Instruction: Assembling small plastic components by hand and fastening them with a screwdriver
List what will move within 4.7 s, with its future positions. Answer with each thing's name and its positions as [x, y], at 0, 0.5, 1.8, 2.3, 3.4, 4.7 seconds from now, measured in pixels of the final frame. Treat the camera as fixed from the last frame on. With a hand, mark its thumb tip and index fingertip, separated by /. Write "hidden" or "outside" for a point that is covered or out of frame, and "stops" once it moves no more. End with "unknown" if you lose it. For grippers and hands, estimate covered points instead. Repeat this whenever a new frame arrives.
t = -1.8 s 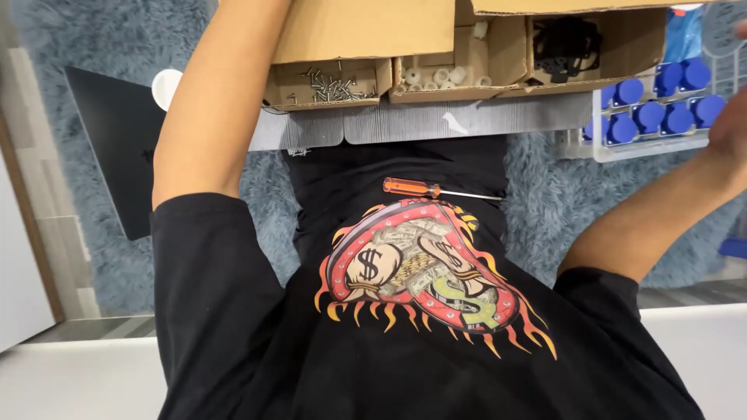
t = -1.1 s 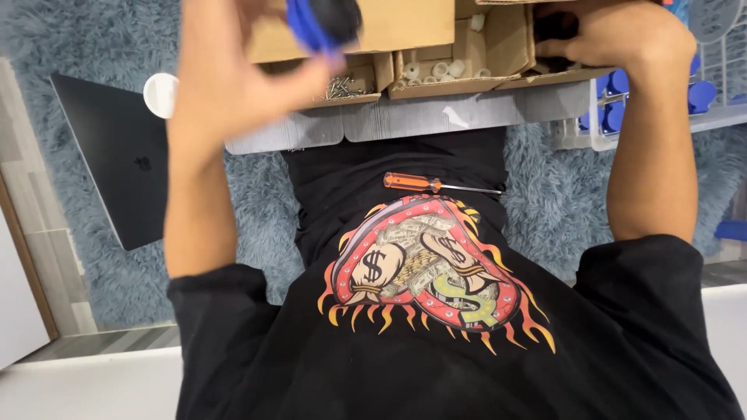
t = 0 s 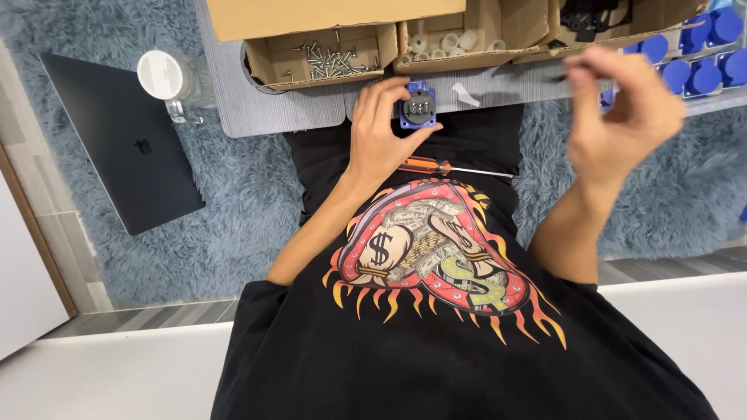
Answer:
blue socket with black back: [418, 106] [417, 103] [421, 103] [420, 104] [422, 106] [432, 130]
black rubber gasket: [572, 76] [443, 111] [421, 100] [420, 103] [422, 106] [432, 130]
left hand: [442, 124]/[408, 99] [421, 128]/[402, 103] [401, 111]/[408, 111] [406, 116]/[406, 113] [411, 128]/[403, 124] [428, 148]/[413, 114]
right hand: [577, 58]/[588, 53] [463, 108]/[467, 97] [437, 110]/[438, 110] [437, 111]/[438, 110] [440, 117]/[440, 120] [451, 122]/[454, 118]

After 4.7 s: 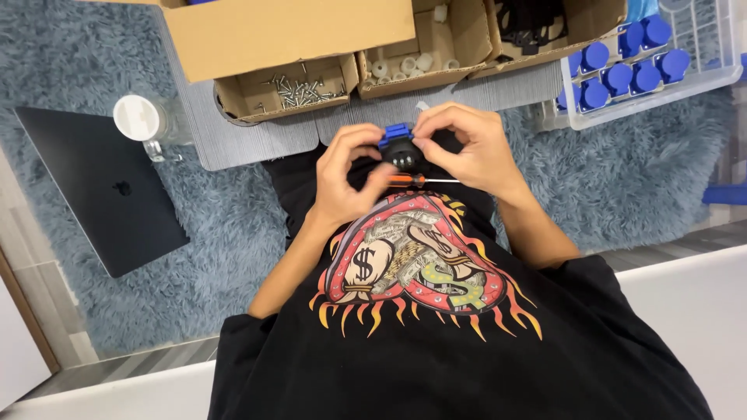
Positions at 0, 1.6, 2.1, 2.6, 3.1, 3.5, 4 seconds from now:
blue socket with black back: [399, 148] [357, 151] [353, 148] [350, 144] [378, 154] [398, 157] [386, 166]
black rubber gasket: [399, 148] [355, 151] [350, 148] [359, 144] hidden hidden hidden
white plastic socket housing: hidden hidden hidden hidden [409, 142] [412, 147] [383, 141]
left hand: [398, 166]/[380, 135] [343, 158]/[340, 128] [353, 171]/[334, 120] [355, 172]/[337, 122] [392, 180]/[369, 128] [411, 186]/[393, 128] [404, 179]/[380, 111]

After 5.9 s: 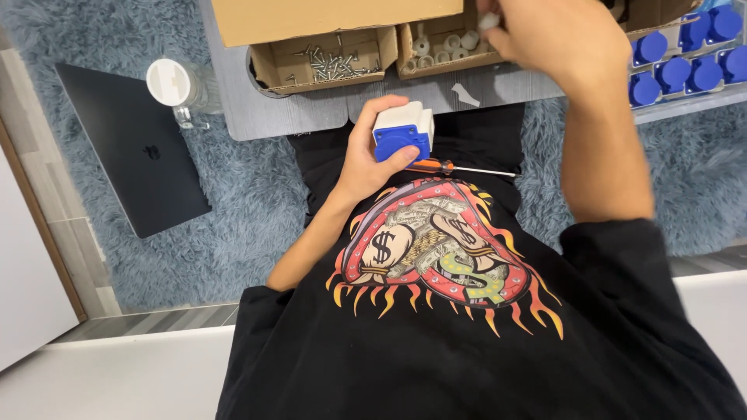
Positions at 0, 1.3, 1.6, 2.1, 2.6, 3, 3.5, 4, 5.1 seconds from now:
blue socket with black back: [400, 144] [402, 149] [416, 161] [418, 183] [408, 135] [417, 119] [413, 110] [413, 105] [404, 104]
white plastic socket housing: [404, 121] [403, 125] [411, 134] [425, 156] [410, 116] [400, 120] [400, 113] stops
small white plastic cable gland: [489, 22] [434, 126] hidden hidden hidden hidden hidden hidden hidden
orange-handled screwdriver: [448, 168] [448, 168] [448, 168] [441, 169] [435, 170] [430, 171] [543, 158] [352, 69] [490, 85]
small silver screw: hidden hidden hidden hidden hidden hidden hidden [321, 48] [344, 108]
left hand: [416, 151]/[401, 102] [423, 161]/[404, 101] [437, 172]/[412, 106] [435, 172]/[444, 147] [428, 161]/[408, 100] [423, 140]/[403, 93] [423, 135]/[395, 85] [424, 128]/[390, 81] [353, 111]/[345, 94]
right hand: [504, 48]/[499, 25] [433, 130]/[435, 122] [441, 119]/[437, 122] [445, 109]/[433, 153] [422, 154]/[424, 138] [419, 177]/[423, 159] [650, 168]/[683, 118] [433, 66]/[460, 32] [616, 73]/[663, 18]

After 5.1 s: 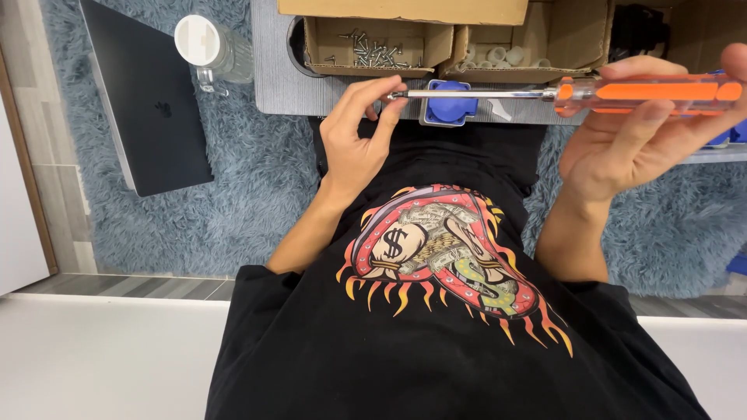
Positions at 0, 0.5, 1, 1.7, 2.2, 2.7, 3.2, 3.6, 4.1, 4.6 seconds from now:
white plastic socket housing: [441, 107] [441, 107] [441, 107] [455, 115] stops
orange-handled screwdriver: [566, 94] [567, 93] [572, 97] [550, 85] [538, 90] [540, 98] [535, 96] [537, 98] [529, 100] [533, 105]
small silver screw: [394, 96] [400, 93] [431, 116] [475, 114] [474, 118] [476, 117] [471, 119] [476, 117] stops
left hand: [400, 101]/[398, 81] [399, 98]/[404, 83] [427, 115]/[434, 110] [468, 125]/[466, 100] [466, 122]/[465, 103] stops
right hand: [673, 106]/[730, 61] [671, 103]/[733, 59] [649, 96]/[653, 60] [579, 78]/[598, 37] [512, 89]/[569, 44] [556, 108]/[596, 34] [489, 104]/[572, 45] [558, 108]/[580, 38] [491, 129]/[576, 45] [549, 108]/[573, 47]

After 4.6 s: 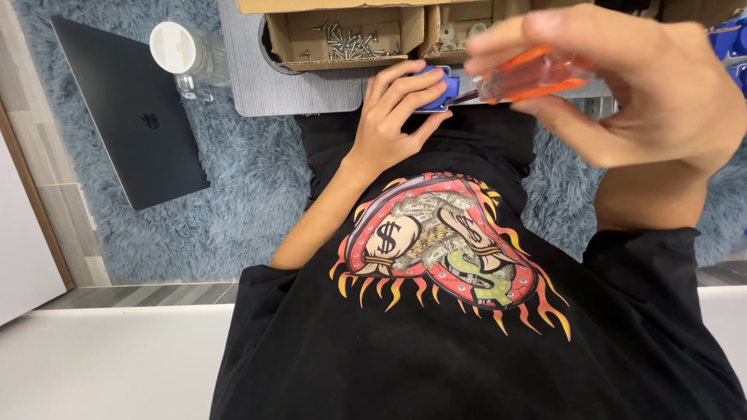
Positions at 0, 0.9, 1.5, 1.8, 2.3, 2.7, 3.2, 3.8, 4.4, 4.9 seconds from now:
orange-handled screwdriver: [493, 90] [494, 96] [495, 82] [494, 87] [483, 86] [485, 94] [481, 92] [495, 72] [457, 6] [416, 16]
left hand: [449, 106]/[443, 89] [450, 107]/[443, 89] [446, 104]/[444, 86] [451, 106]/[444, 88] [451, 107]/[444, 87] [450, 107]/[442, 89] [451, 107]/[444, 88] [451, 104]/[443, 88] [427, 108]/[443, 84] [449, 119]/[425, 77]
right hand: [524, 87]/[535, 20] [520, 98]/[513, 39] [442, 113]/[521, 33] [519, 96]/[514, 38] [454, 98]/[505, 44] [511, 98]/[497, 61] [468, 111]/[495, 41] [486, 64]/[562, 1] [496, 8]/outside [433, 25]/outside

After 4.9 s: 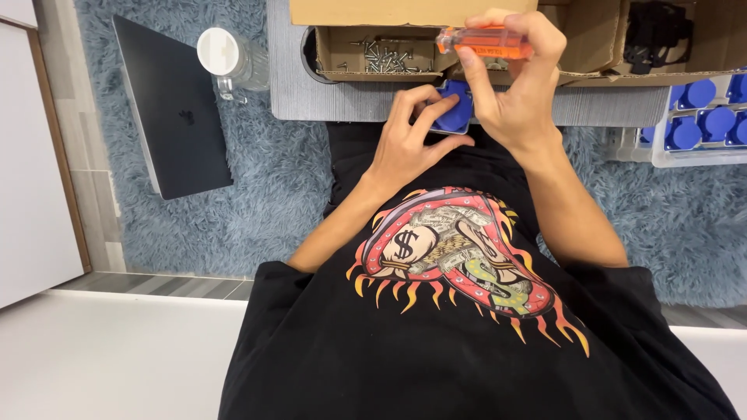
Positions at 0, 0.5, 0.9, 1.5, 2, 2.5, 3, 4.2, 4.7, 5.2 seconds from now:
blue socket with black back: [453, 107] [452, 114] [452, 114] [452, 114] [452, 114] [452, 114] [452, 114] [456, 117] stops
orange-handled screwdriver: [452, 41] [505, 48] [566, 73] [573, 94] [581, 104] [589, 105] [585, 101] [559, 97] [547, 88] [559, 80]
small silver screw: hidden [389, 44] [394, 73] [394, 103] [410, 119] [418, 122] [423, 127] [487, 128] [494, 121] [490, 119]
left hand: [472, 138]/[452, 97] [463, 142]/[440, 105] [382, 101]/[370, 79] [392, 106]/[397, 96] [407, 120]/[409, 112] [414, 119]/[414, 119] [428, 129]/[421, 125] [455, 141]/[457, 109] [467, 144]/[457, 112] [472, 146]/[455, 113]
right hand: [466, 50]/[509, 25] [545, 50]/[615, 37] [643, 67]/[724, 41] [655, 92]/[740, 51] [658, 103]/outside [664, 102]/[664, 74] [657, 93]/[686, 59] [577, 83]/[687, 29] [562, 85]/[631, 33] [505, 73]/[651, 22]

